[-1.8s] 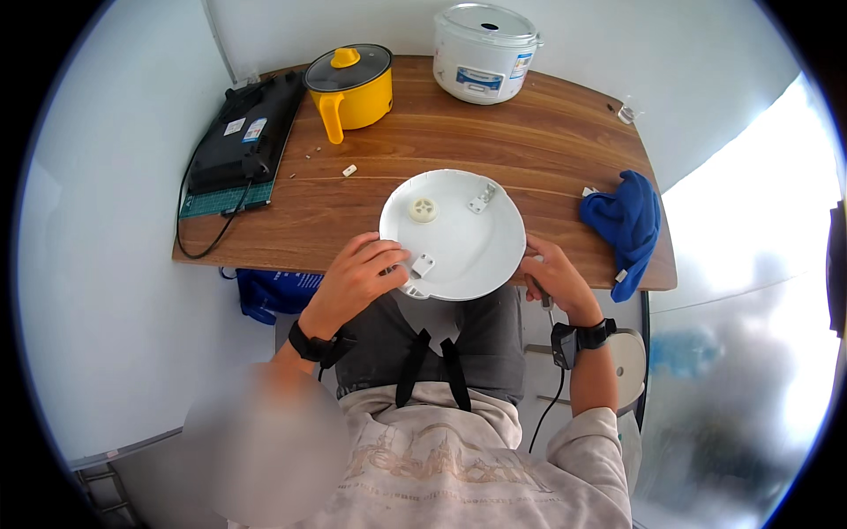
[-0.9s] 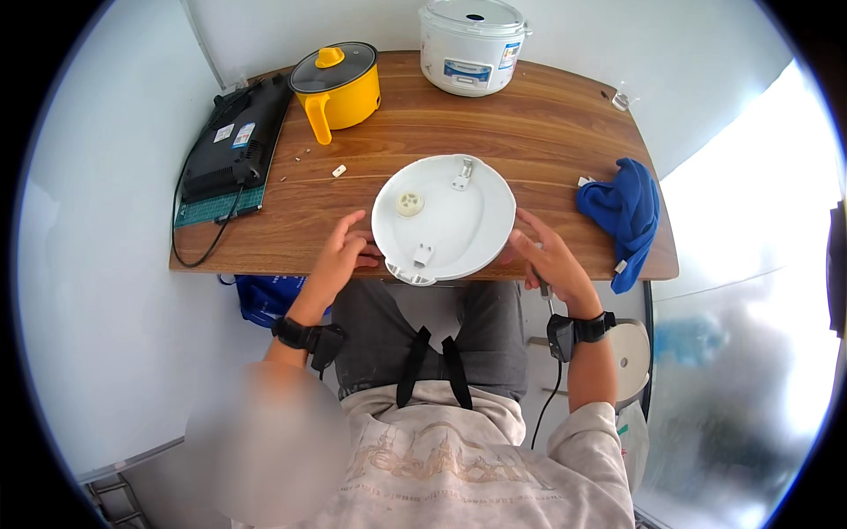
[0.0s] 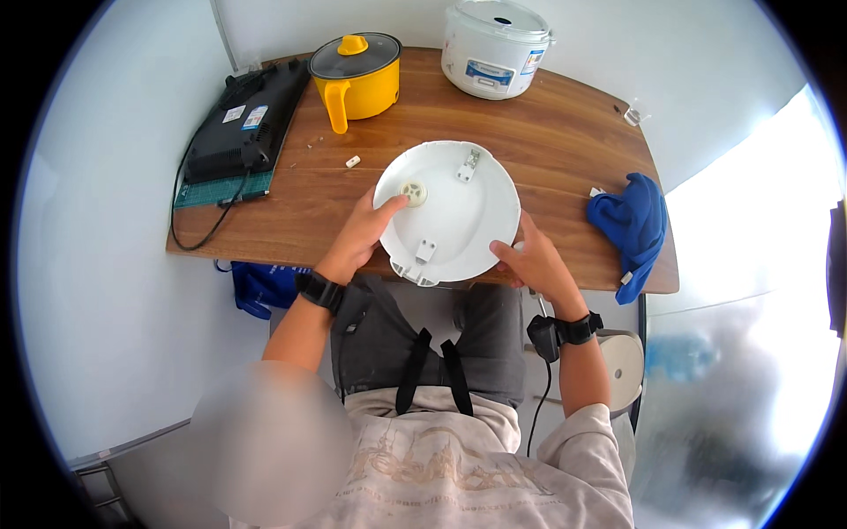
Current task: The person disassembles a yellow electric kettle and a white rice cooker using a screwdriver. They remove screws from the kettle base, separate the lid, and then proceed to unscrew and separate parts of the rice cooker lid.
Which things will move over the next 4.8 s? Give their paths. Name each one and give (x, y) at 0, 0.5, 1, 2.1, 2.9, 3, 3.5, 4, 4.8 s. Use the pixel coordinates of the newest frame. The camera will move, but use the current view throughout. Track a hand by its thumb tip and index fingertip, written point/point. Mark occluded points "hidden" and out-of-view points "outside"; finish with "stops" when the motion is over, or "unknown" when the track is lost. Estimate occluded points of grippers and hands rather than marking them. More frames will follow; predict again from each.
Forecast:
white plastic rice cooker lid: (447, 212) (443, 209) (440, 203) (436, 203) (433, 203) (433, 203) (475, 221) (468, 216) (468, 221)
grey-handled screwdriver: (537, 294) (537, 269) (535, 245) (535, 245) (535, 245) (535, 245) (535, 245) (588, 263) (591, 251)
white sealing ring: (413, 194) (409, 193) (398, 194) (531, 174) (533, 188) stops
white perforated steam valve body: (413, 193) (408, 193) (398, 193) stops
left hand: (406, 197)/(408, 187) (399, 198)/(401, 184) (396, 205)/(392, 183) (392, 205)/(387, 184) (388, 206)/(384, 185) (388, 209)/(383, 186) (433, 238)/(431, 196) (425, 215)/(437, 203) (425, 222)/(431, 203)
right hand: (492, 245)/(508, 209) (501, 232)/(511, 197) (402, 222)/(399, 173) (527, 176)/(531, 161) (493, 207)/(494, 193) (497, 207)/(495, 191) (540, 223)/(537, 209) (576, 217)/(583, 188) (622, 254)/(636, 267)

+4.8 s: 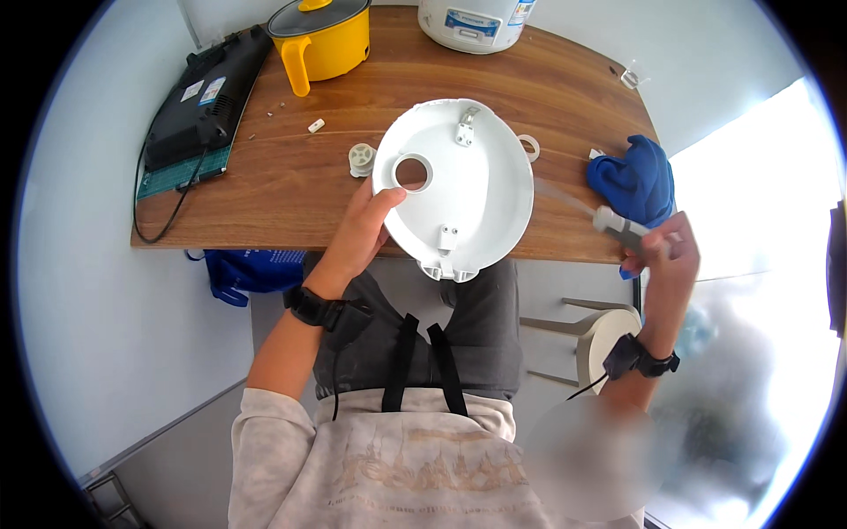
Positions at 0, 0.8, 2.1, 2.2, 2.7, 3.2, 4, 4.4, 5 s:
white plastic rice cooker lid: (454, 186) (454, 190) (458, 187) (453, 187) (453, 182) (454, 181) (444, 172) (443, 166) (448, 175)
grey-handled screwdriver: (603, 220) (527, 289) (509, 211) (504, 205) (522, 240) (520, 246) (516, 265) (510, 280) (542, 267)
left hand: (402, 188)/(410, 167) (396, 199)/(405, 170) (399, 190)/(405, 156) (396, 180)/(404, 156) (385, 174)/(400, 162) (399, 179)/(401, 164) (396, 181)/(391, 167) stops
right hand: (638, 224)/(652, 240) (529, 305)/(540, 285) (537, 223)/(529, 200) (530, 214)/(521, 192) (530, 251)/(550, 241) (524, 263)/(539, 243) (506, 278)/(523, 270) (498, 290)/(504, 285) (540, 282)/(546, 255)

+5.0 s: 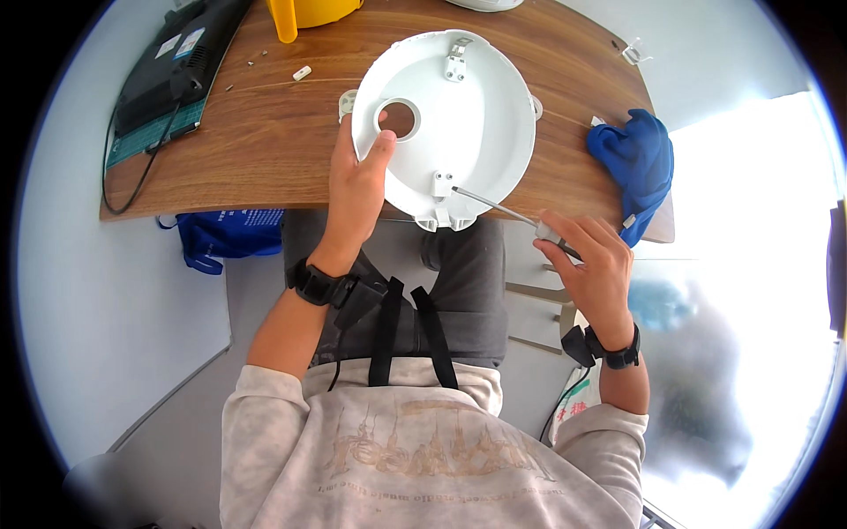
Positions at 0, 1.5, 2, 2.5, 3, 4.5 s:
grey-handled screwdriver: (543, 229) (527, 209) (516, 225) (529, 206) (535, 233) (539, 202)
right hand: (540, 245)/(548, 217) (535, 230)/(536, 209) (513, 243)/(519, 232) (555, 235)/(535, 197) (549, 250)/(548, 213) (553, 205)/(566, 186)

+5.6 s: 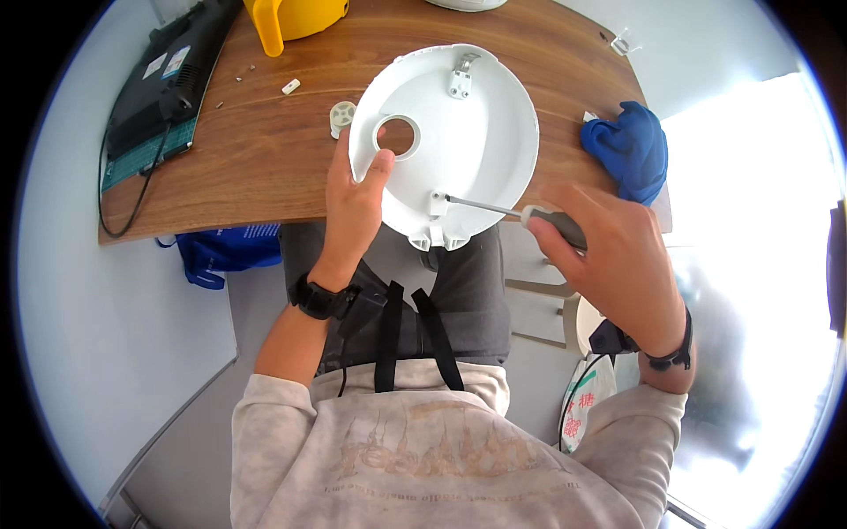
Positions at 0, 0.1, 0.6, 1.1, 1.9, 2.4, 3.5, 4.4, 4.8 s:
grey-handled screwdriver: (528, 217) (536, 228) (550, 149) (543, 151) (509, 81) (487, 54) (474, 83) (579, 153) (566, 148)
left hand: (386, 149)/(378, 123) (387, 149)/(379, 124) (386, 151)/(378, 125) (388, 152)/(380, 124) (387, 151)/(382, 112) (385, 153)/(375, 102) (386, 151)/(373, 103) (392, 151)/(375, 105) (387, 145)/(366, 111)
right hand: (534, 227)/(552, 215) (550, 241)/(563, 231) (560, 163)/(569, 151) (552, 164)/(562, 149) (518, 32)/(543, 45) outside/(520, 14) (491, 86)/(504, 56) (581, 163)/(599, 175) (566, 163)/(583, 170)

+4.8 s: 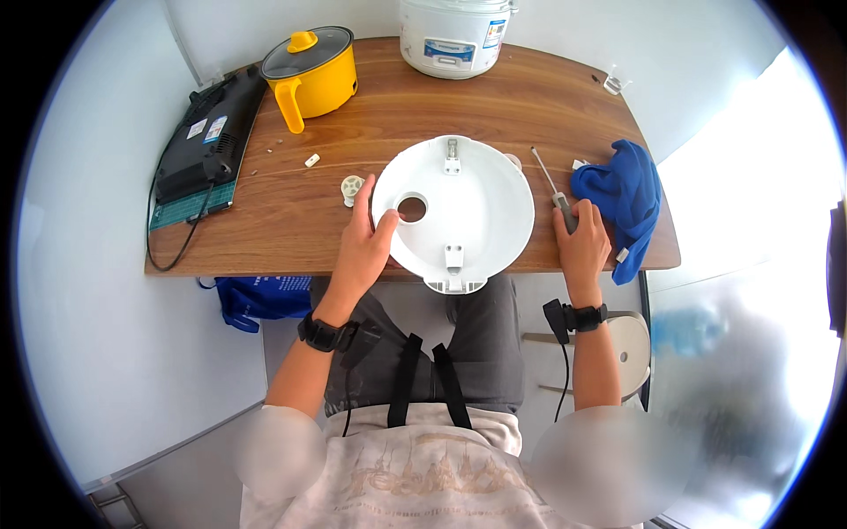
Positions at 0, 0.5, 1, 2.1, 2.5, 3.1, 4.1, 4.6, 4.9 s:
white plastic rice cooker lid: (453, 210) (456, 211) (456, 211) (385, 119) (392, 114) stops
white perforated steam valve body: (352, 186) (352, 186) (332, 194) (383, 170) (409, 89) (418, 111) (418, 111) (412, 117) (380, 110)
white steam valve cap: (352, 197) (352, 197) (346, 196) (404, 174) (423, 96) (434, 112) (447, 108) (443, 108) (435, 107)
left hand: (392, 211)/(376, 181) (350, 201)/(346, 171) (342, 204)/(334, 187) (394, 190)/(389, 162) (414, 93)/(411, 90) (425, 125)/(421, 105) (418, 125)/(413, 100) (419, 136)/(419, 105) (382, 128)/(377, 97)
right hand: (560, 212)/(576, 217) (563, 214)/(576, 206) (540, 227)/(553, 211) (428, 119)/(442, 117) (437, 111)/(461, 101) (436, 107)/(427, 111) (467, 100)/(438, 106) (458, 110)/(437, 101) (441, 123)/(435, 99)

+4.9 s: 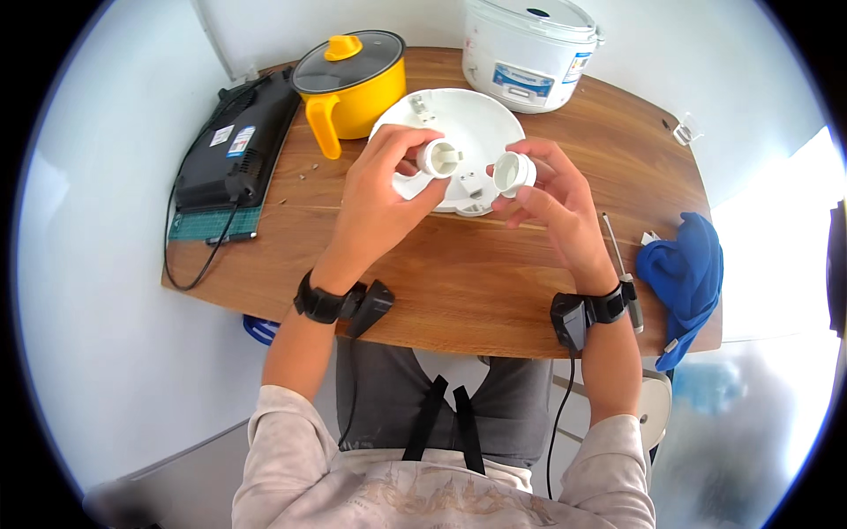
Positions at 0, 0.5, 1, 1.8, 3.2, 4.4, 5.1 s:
white sealing ring: (579, 233) (579, 233) (579, 233) (579, 233) (317, 279) stops
white perforated steam valve body: (439, 157) (303, 241) (304, 236) (302, 236) (299, 244) stops
white steam valve cap: (513, 172) (377, 251) (337, 226) stops
left hand: (439, 178)/(436, 139) (312, 253)/(300, 233) (323, 239)/(308, 225) (316, 244)/(292, 217) (302, 251)/(292, 237) (274, 259)/(269, 248) (278, 268)/(276, 260)
right hand: (515, 188)/(509, 151) (384, 258)/(395, 227) (358, 229)/(366, 204) (588, 247)/(606, 215) (341, 285)/(338, 262) (555, 35)/(552, 31) (564, 27)/(551, 19)

